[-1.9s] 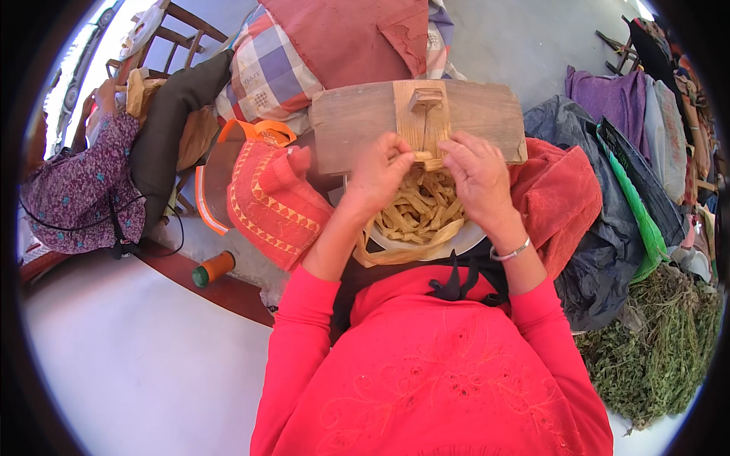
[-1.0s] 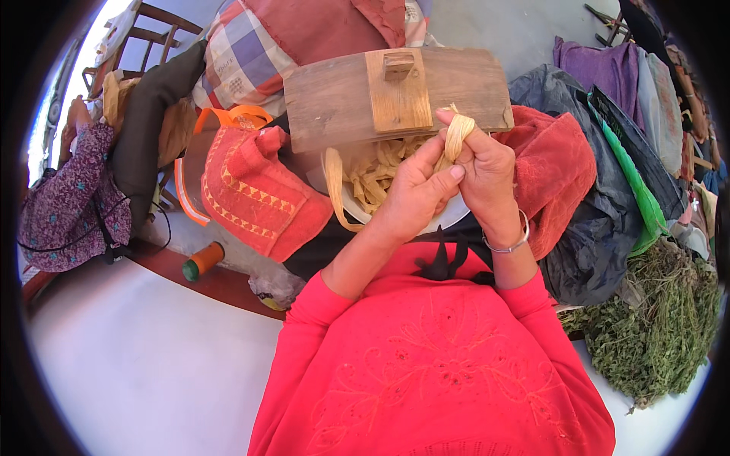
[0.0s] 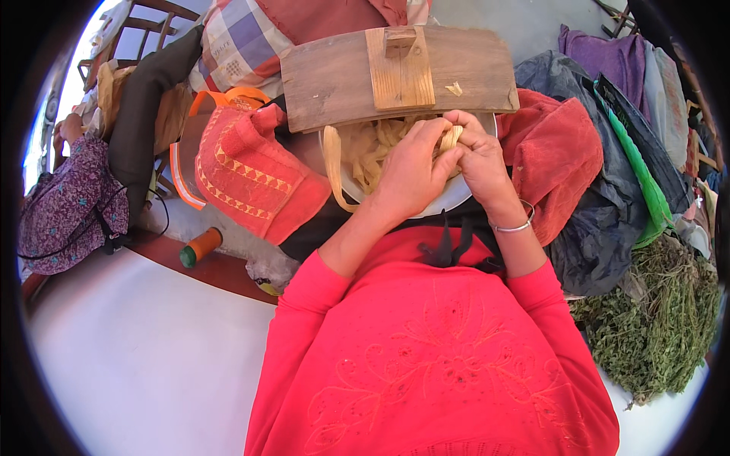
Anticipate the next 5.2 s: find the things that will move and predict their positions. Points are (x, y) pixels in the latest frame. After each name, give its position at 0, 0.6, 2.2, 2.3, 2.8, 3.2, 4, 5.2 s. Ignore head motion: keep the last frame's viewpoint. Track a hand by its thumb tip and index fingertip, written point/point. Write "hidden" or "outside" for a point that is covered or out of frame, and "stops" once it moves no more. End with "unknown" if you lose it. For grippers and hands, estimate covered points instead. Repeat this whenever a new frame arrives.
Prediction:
long pale yellow tofu skin strip: (449, 138) (426, 145) (394, 134) (424, 146) (483, 122) (446, 120) (443, 134) (404, 86)
left hand: (455, 150)/(451, 128) (407, 158)/(406, 151) (403, 117)/(405, 119) (422, 146)/(428, 146) (461, 164)/(471, 136) (441, 140)/(446, 138) (439, 142)/(430, 136) (385, 83)/(390, 85)
right hand: (446, 143)/(438, 138) (493, 94)/(477, 83) (405, 129)/(410, 120) (434, 121)/(447, 124) (466, 134)/(451, 111) (443, 117)/(450, 116) (441, 145)/(436, 140) (433, 84)/(431, 85)

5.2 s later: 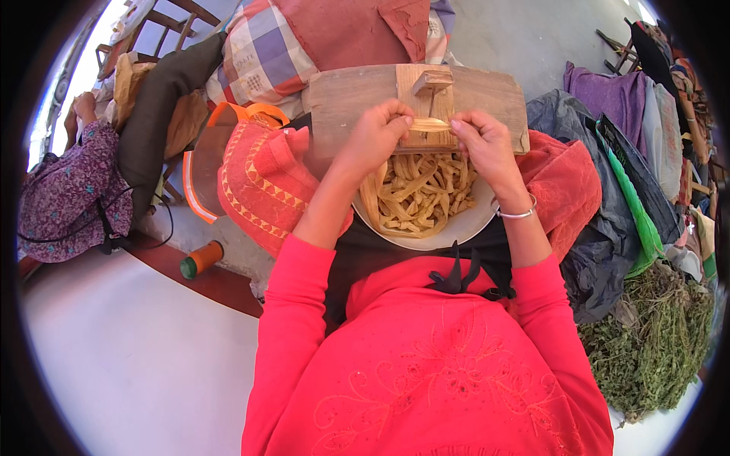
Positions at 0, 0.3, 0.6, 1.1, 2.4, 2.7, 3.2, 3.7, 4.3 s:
long pale yellow tofu skin strip: (427, 124) (400, 130) (448, 181) (523, 202) (458, 175) (460, 182) (447, 183) (428, 121) (457, 180)
left hand: (410, 119)/(413, 121) (390, 122)/(387, 126) (449, 168)/(452, 181) (479, 183)/(490, 177) (455, 177)/(450, 174) (445, 200)/(446, 211) (435, 185)/(431, 188) (410, 122)/(408, 120) (451, 174)/(455, 180)
right hand: (454, 125)/(450, 125) (451, 139)/(454, 136) (454, 147)/(464, 155) (494, 207)/(480, 190) (460, 186)/(456, 180) (486, 156)/(477, 151) (455, 169)/(453, 175) (453, 120)/(452, 118) (456, 149)/(472, 161)

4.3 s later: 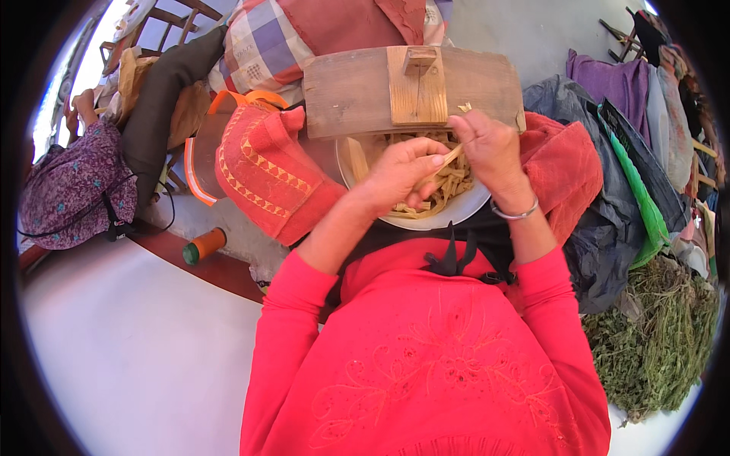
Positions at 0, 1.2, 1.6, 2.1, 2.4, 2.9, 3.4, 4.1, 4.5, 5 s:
long pale yellow tofu skin strip: (449, 157) (450, 162) (452, 148) (423, 162) (425, 154) (422, 120) (416, 101) (456, 159) (534, 172) (470, 143)
left hand: (442, 151)/(447, 158) (434, 171)/(438, 161) (448, 155)/(440, 149) (409, 176)/(405, 177) (429, 160)/(420, 161) (403, 119)/(405, 128) (399, 98)/(402, 98) (452, 161)/(456, 167) (505, 160)/(512, 167) (466, 162)/(467, 158)
right hand: (447, 127)/(465, 139) (445, 155)/(430, 165) (448, 157)/(442, 152) (466, 144)/(469, 117) (438, 150)/(431, 144) (456, 107)/(452, 91) (445, 96)/(443, 96) (455, 138)/(466, 150) (510, 170)/(491, 158) (475, 139)/(472, 130)

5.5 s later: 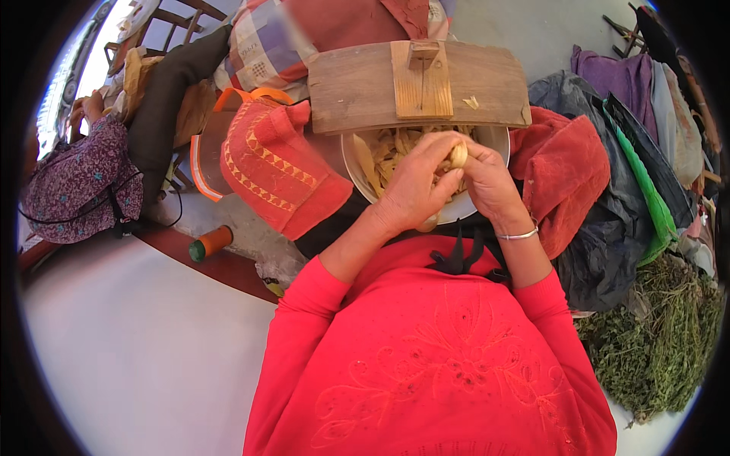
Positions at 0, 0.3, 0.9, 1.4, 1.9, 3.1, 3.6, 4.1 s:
long pale yellow tofu skin strip: (457, 154) (456, 137) (441, 142) (430, 103) (379, 154) (458, 132) (451, 159) (448, 155)
left hand: (455, 167)/(460, 139) (451, 136)/(452, 137) (427, 156)/(423, 160) (407, 101)/(414, 106) (393, 103)/(387, 102) (456, 155)/(457, 155) (442, 167)/(451, 148) (436, 149)/(439, 151)
right hand: (454, 154)/(445, 152) (459, 147)/(457, 142) (472, 122)/(470, 125) (469, 112)/(476, 118) (462, 136)/(469, 118) (458, 133)/(458, 129) (448, 157)/(434, 161) (459, 153)/(457, 148)

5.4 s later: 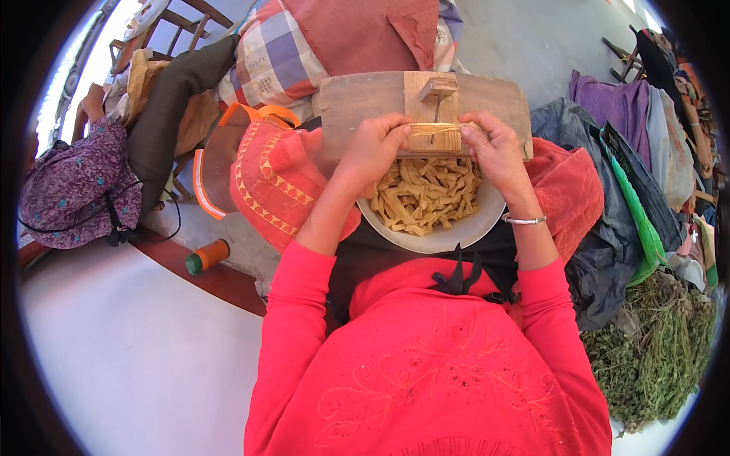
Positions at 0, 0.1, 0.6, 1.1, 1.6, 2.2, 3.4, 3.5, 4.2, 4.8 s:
long pale yellow tofu skin strip: (431, 129) (428, 128) (434, 159) (506, 285) (468, 155) (456, 192) (452, 179) (452, 180) (430, 129) (413, 119)
left hand: (408, 129)/(410, 129) (405, 125)/(407, 127) (422, 156)/(419, 154) (494, 222)/(489, 218) (467, 174)/(474, 168) (444, 197)/(451, 183) (443, 182)/(443, 176) (443, 180)/(442, 176) (413, 122)/(412, 125) (407, 116)/(404, 118)
right hand: (462, 129)/(458, 124) (458, 130)/(455, 125) (454, 160)/(455, 138) (487, 294)/(474, 298) (470, 155)/(463, 136) (452, 185)/(440, 198) (461, 172)/(456, 174) (463, 174)/(458, 175) (451, 127)/(451, 125) (452, 130)/(452, 125)

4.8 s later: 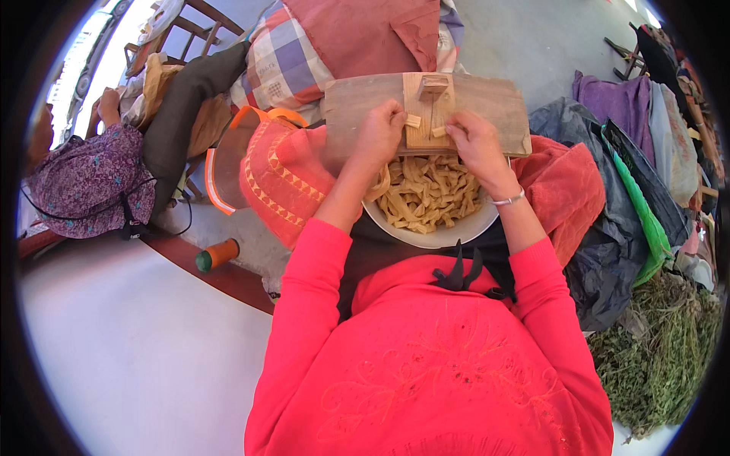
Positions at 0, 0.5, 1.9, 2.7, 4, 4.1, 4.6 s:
long pale yellow tofu skin strip: (413, 121) (466, 181) (453, 179) (448, 169) (409, 123) (407, 131) (461, 213)
left hand: (407, 118)/(405, 120) (460, 187)/(457, 200) (455, 188)/(460, 166) (429, 178)/(430, 169) (400, 122)/(395, 122) (395, 126)/(391, 130) (457, 198)/(445, 192)
right hand: (450, 130)/(450, 125) (463, 151)/(471, 158) (451, 178)/(441, 181) (497, 141)/(492, 128) (462, 132)/(463, 124) (467, 148)/(468, 142) (472, 204)/(482, 212)

